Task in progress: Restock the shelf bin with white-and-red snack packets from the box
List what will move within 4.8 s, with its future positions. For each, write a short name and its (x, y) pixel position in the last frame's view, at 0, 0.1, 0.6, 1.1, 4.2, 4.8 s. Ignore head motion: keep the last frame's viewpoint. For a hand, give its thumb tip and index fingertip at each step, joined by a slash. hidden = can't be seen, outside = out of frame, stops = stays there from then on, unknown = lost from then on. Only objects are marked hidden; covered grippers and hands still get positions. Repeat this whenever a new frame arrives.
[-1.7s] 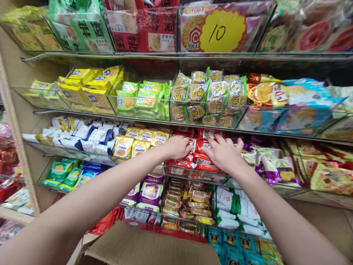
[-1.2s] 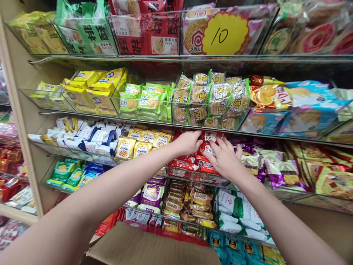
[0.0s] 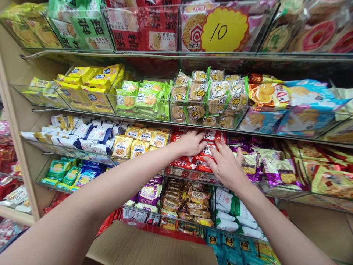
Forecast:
right hand: (205, 157)/(208, 147) (205, 157)/(208, 148) (209, 162)/(211, 151) (206, 154)/(210, 144) (203, 193)/(237, 159) unknown

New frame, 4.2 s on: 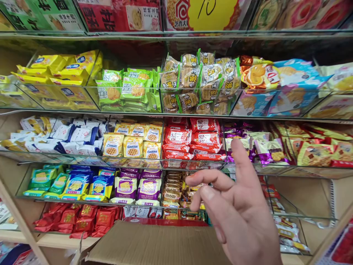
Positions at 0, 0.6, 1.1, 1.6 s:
white-and-red snack packet: hidden hidden (183, 221) (192, 212)

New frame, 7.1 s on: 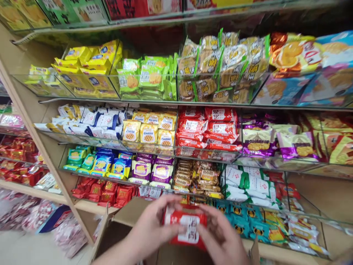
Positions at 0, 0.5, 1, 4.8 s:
white-and-red snack packet: (186, 227) (201, 202) (192, 200) hidden
left hand: (183, 233)/(181, 207) (188, 197)/(186, 185) (187, 206)/(180, 188) unknown
right hand: (201, 221)/(200, 206) (212, 195)/(210, 190) (199, 209)/(198, 195) unknown

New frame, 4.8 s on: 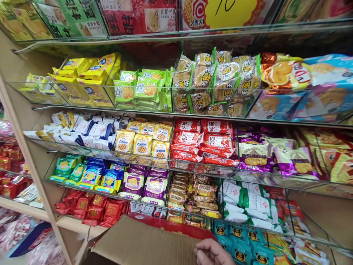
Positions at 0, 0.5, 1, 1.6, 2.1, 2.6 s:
white-and-red snack packet: hidden hidden outside (183, 234) (186, 218) (184, 219)

